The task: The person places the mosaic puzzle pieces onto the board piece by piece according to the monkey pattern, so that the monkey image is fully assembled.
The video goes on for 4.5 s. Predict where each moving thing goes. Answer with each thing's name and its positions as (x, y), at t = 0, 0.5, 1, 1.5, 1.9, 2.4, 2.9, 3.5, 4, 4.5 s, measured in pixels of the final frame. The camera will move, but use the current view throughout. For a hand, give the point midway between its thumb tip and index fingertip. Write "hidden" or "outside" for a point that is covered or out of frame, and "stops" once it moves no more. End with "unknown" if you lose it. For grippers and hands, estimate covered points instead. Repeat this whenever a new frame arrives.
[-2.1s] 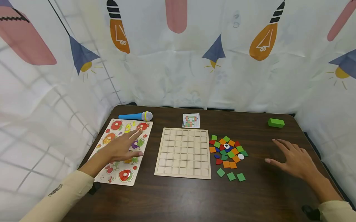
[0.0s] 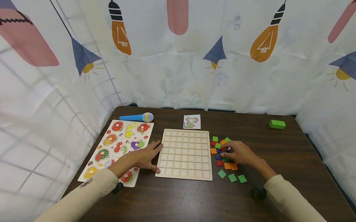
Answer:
blue semicircle tile: (219, 151) (219, 151) (219, 151) (218, 151) (218, 149) (219, 148) (219, 149) (217, 146) (215, 147) (207, 146)
right hand: (216, 154) (214, 153) (213, 152) (212, 152) (212, 151) (213, 149) (212, 149) (210, 148) (208, 148) (201, 147)

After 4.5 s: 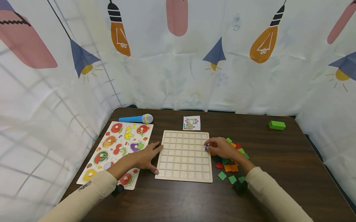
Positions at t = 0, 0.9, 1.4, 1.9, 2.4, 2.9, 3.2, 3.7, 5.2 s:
orange square tile: (223, 143) (223, 143) (223, 143) (223, 143) (223, 143) (223, 143) (223, 143) (223, 143) (209, 141)
right hand: (201, 148) (201, 148) (200, 149) (202, 146) (210, 141) (216, 142) (218, 143) (219, 144) (204, 143)

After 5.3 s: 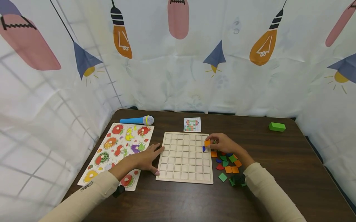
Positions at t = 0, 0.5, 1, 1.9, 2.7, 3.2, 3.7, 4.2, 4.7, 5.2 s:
orange square tile: (207, 143) (203, 144) (200, 147) stops
right hand: (202, 145) (198, 145) (195, 149) (194, 151) (202, 142) (221, 141) (234, 148) (235, 149) (236, 150) (233, 146)

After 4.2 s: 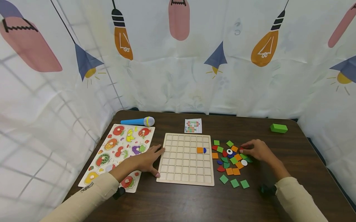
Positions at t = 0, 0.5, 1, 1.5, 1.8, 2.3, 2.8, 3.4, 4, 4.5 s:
red quarter-circle tile: (241, 150) (243, 150) (242, 146) (230, 145) (223, 144) (208, 143) (202, 143) (200, 143) stops
right hand: (237, 151) (238, 152) (234, 148) (223, 147) (214, 148) (203, 144) (197, 143) stops

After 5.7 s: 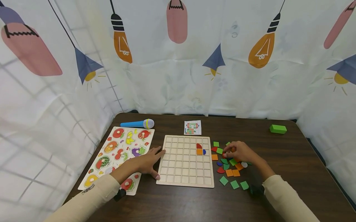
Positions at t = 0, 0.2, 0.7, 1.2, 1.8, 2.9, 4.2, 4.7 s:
red quarter-circle tile: (224, 155) (224, 155) (225, 155) (225, 155) (225, 155) (224, 156) (209, 153) (202, 156)
right hand: (219, 155) (219, 156) (220, 155) (219, 155) (219, 157) (218, 160) (201, 155) (195, 158)

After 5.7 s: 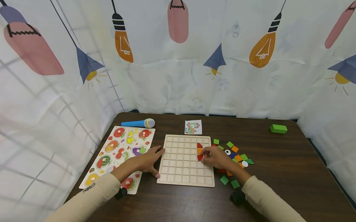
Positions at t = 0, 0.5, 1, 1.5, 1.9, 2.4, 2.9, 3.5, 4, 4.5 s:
right hand: (196, 160) (196, 160) (196, 160) (202, 155) (214, 155) (230, 173) (239, 188) (237, 187) (239, 187) (235, 183)

